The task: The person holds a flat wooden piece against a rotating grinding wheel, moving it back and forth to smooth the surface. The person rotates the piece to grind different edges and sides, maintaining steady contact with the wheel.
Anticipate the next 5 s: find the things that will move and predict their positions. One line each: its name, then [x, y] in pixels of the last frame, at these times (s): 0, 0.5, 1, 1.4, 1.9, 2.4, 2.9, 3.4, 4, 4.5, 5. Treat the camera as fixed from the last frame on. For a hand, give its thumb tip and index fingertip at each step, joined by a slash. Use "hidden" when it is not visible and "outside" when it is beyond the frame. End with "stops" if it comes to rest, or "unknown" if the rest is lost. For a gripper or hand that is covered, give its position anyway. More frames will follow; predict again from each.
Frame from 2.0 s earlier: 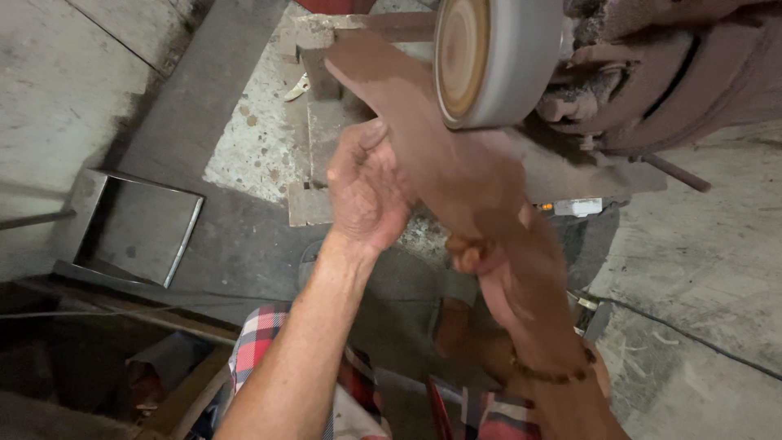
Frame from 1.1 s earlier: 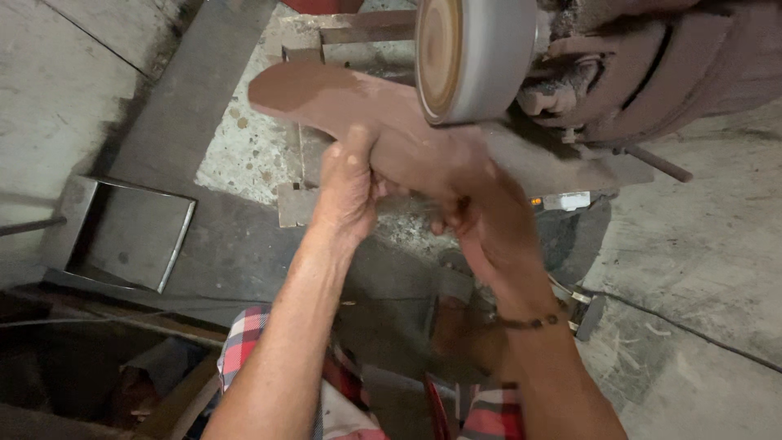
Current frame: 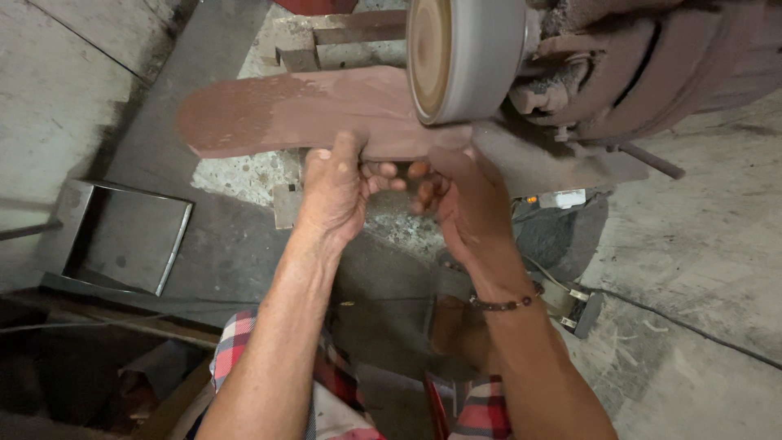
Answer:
flat brown sole-shaped piece: [328, 110] [362, 126] [324, 112] [305, 117] [294, 117] [302, 113] [347, 119] [317, 118] [286, 121] [286, 119] [319, 118]
left hand: [366, 132]/[376, 144] [386, 145]/[398, 162] [359, 129]/[367, 141] [345, 126]/[354, 136] [344, 127]/[358, 141] [355, 129]/[373, 142] [382, 138]/[399, 152] [364, 126]/[379, 143] [332, 119]/[349, 134] [338, 122]/[353, 140] [361, 132]/[377, 149]
right hand: [433, 148]/[428, 156] [456, 160]/[445, 171] [406, 156]/[410, 142] [396, 167]/[403, 144] [395, 167]/[393, 146] [407, 175]/[403, 145] [474, 170]/[451, 153] [415, 181]/[410, 137] [385, 169]/[392, 105] [399, 184]/[402, 118] [429, 213]/[438, 142]

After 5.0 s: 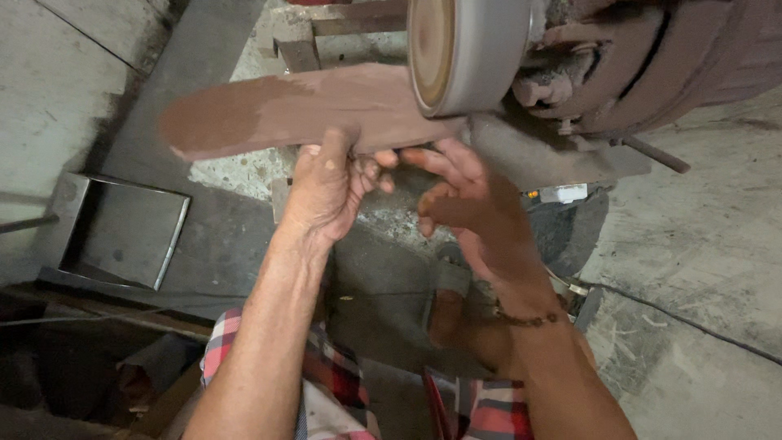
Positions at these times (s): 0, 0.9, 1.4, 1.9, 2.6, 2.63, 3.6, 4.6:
flat brown sole-shaped piece: [315, 110] [358, 122] [380, 122] [378, 100] [389, 97] [390, 97] [372, 88] [380, 93]
left hand: [358, 125]/[375, 142] [383, 152]/[383, 175] [383, 144]/[396, 161] [365, 123]/[384, 125] [384, 132]/[403, 123] [386, 129]/[406, 121] [343, 125]/[358, 138] [352, 117]/[398, 116]
right hand: [428, 208]/[437, 135] [467, 172]/[452, 190] [473, 179]/[449, 182] [447, 150]/[432, 154] [452, 145]/[446, 157] [454, 149]/[446, 154] [422, 137]/[419, 147] [444, 141]/[437, 148]

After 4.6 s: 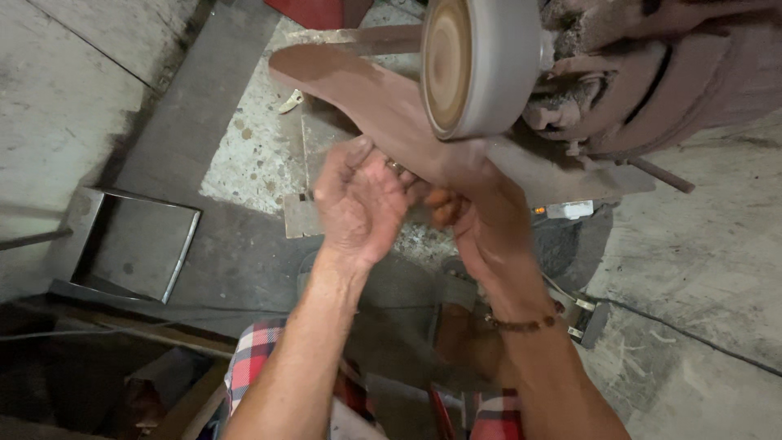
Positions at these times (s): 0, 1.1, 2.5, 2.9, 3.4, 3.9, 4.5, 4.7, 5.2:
flat brown sole-shaped piece: [389, 115] [415, 144] [405, 108] [411, 116] [421, 134] [435, 164] [429, 142] [421, 126] [447, 149]
left hand: [363, 138]/[406, 136] [373, 142]/[408, 152] [371, 138]/[431, 120] [376, 140]/[434, 124] [386, 129]/[427, 135] [425, 163]/[436, 150] [379, 130]/[433, 120] [378, 124]/[441, 109] [387, 135]/[445, 123]
right hand: [449, 159]/[442, 165] [497, 223]/[475, 226] [468, 156]/[450, 160] [464, 174]/[459, 170] [468, 196]/[465, 202] [477, 256]/[460, 254] [479, 183]/[472, 179] [465, 168]/[458, 169] [482, 188]/[470, 188]

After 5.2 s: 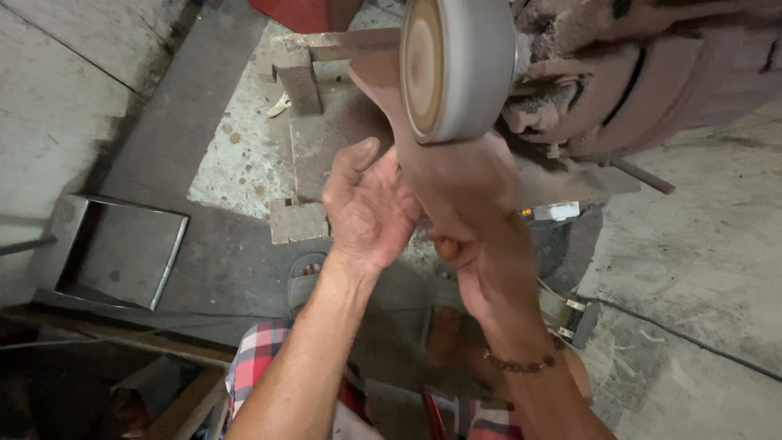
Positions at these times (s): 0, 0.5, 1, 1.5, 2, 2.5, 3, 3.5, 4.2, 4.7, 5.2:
flat brown sole-shaped piece: [433, 152] [464, 196] [445, 155] [412, 131] [448, 154] [455, 182] [396, 138] [366, 117] [387, 133] [411, 156] [418, 169]
left hand: [370, 139]/[429, 126] [378, 146]/[440, 141] [381, 134]/[447, 119] [373, 138]/[434, 114] [389, 141]/[447, 131] [393, 144]/[434, 144] [358, 144]/[384, 132] [356, 139]/[393, 124] [373, 145]/[393, 127] [389, 158]/[410, 136] [419, 171]/[431, 163]
right hand: [469, 190]/[457, 190] [484, 271]/[476, 273] [481, 201]/[470, 203] [441, 166]/[432, 172] [471, 206]/[464, 203] [485, 264]/[478, 272] [453, 190]/[426, 200] [419, 166]/[416, 183] [434, 195]/[426, 216] [454, 214]/[436, 231] [475, 220]/[461, 232]

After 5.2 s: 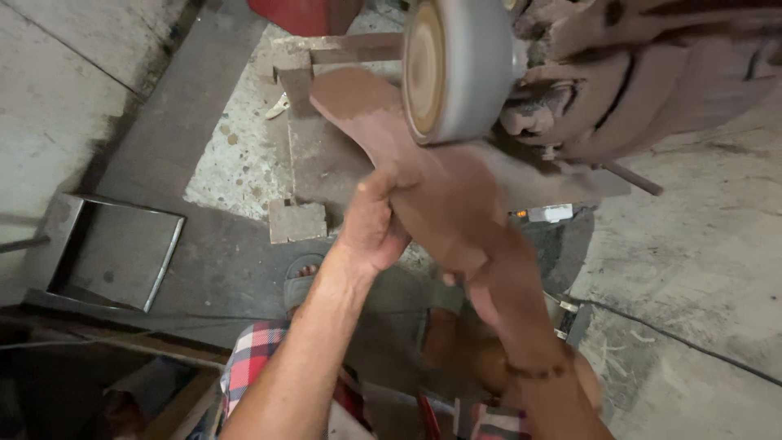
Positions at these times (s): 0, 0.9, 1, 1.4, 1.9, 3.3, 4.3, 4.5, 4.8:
flat brown sole-shaped piece: [418, 170] [396, 142] [400, 144] [417, 160] [429, 185] [387, 152] [406, 192] [404, 173] [391, 130]
left hand: [420, 171]/[431, 165] [358, 143]/[376, 135] [356, 146]/[375, 138] [377, 142]/[394, 144] [378, 157]/[383, 170] [350, 147]/[374, 127] [369, 145]/[401, 137] [365, 139]/[396, 139] [358, 136]/[396, 129]
right hand: [473, 220]/[459, 232] [441, 185]/[432, 184] [445, 189]/[433, 188] [452, 208]/[449, 216] [451, 247]/[453, 275] [425, 202]/[413, 212] [433, 277]/[440, 319] [449, 251]/[453, 288] [439, 180]/[423, 191]

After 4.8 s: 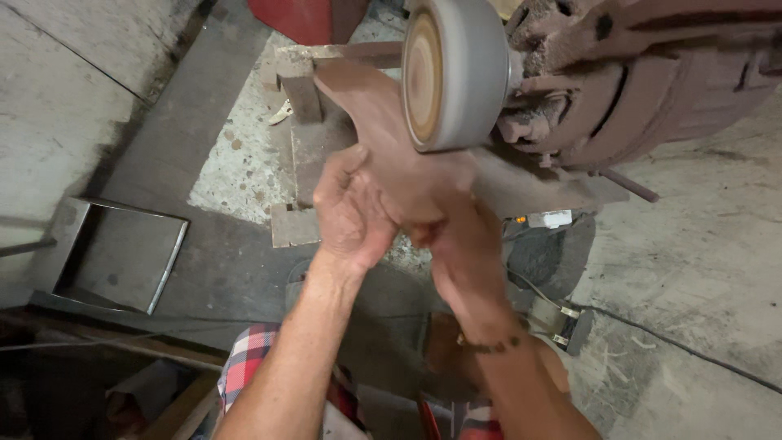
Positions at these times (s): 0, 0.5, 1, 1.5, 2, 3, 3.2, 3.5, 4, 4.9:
flat brown sole-shaped piece: [396, 139] [425, 186] [429, 159] [413, 143] [445, 173] [470, 184] [451, 166] [441, 161] [466, 181] [487, 240]
left hand: [364, 146]/[401, 139] [360, 148]/[414, 139] [371, 143]/[436, 135] [373, 142]/[435, 123] [372, 144]/[436, 128] [381, 142]/[449, 129] [380, 140]/[425, 142] [373, 136]/[434, 119] [380, 146]/[447, 130] [391, 156]/[437, 162]
right hand: [443, 188]/[428, 198] [472, 247]/[458, 256] [482, 212]/[478, 221] [466, 181]/[469, 187] [484, 226]/[474, 225] [510, 250]/[501, 272] [496, 203]/[487, 212] [485, 193]/[481, 198] [492, 258]/[491, 241] [507, 341]/[496, 312]

